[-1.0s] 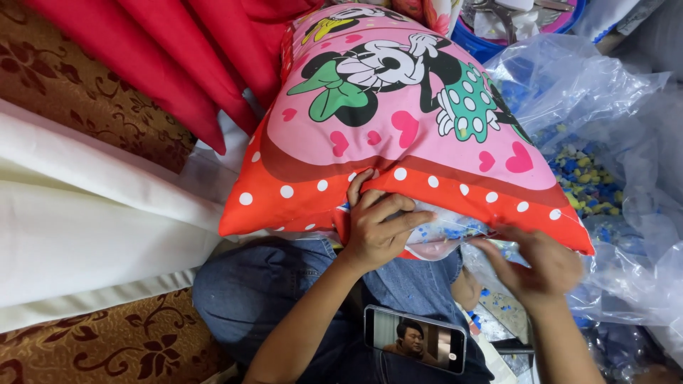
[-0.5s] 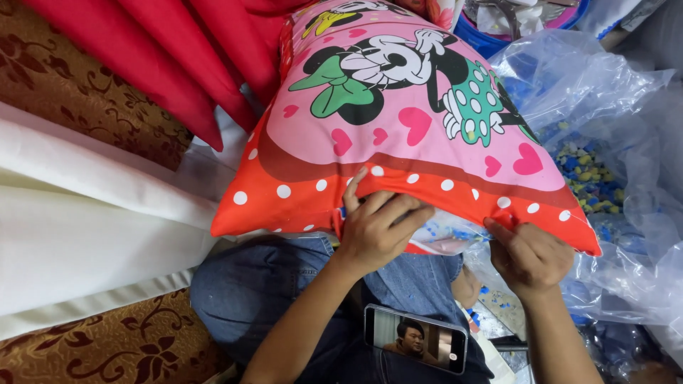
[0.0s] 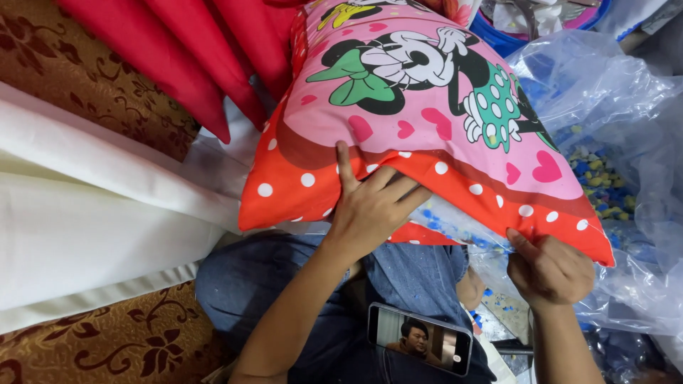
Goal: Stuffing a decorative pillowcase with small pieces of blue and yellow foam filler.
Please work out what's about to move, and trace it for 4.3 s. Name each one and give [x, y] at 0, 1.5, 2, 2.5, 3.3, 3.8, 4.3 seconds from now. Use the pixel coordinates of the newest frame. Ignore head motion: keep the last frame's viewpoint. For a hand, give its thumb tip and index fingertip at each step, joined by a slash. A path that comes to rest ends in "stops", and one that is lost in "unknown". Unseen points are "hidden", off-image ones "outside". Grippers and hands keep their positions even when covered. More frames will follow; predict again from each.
left hand: [415, 194]/[434, 175] [425, 209]/[438, 210] [424, 210]/[440, 211] [423, 212]/[440, 212] [410, 214]/[434, 211] [416, 220]/[436, 211] [426, 220]/[438, 211]
right hand: [523, 233]/[515, 235] [476, 217]/[468, 203] [464, 220]/[460, 209] [466, 219]/[460, 203] [459, 213]/[454, 209] [460, 241]/[457, 230] [427, 333]/[428, 333]

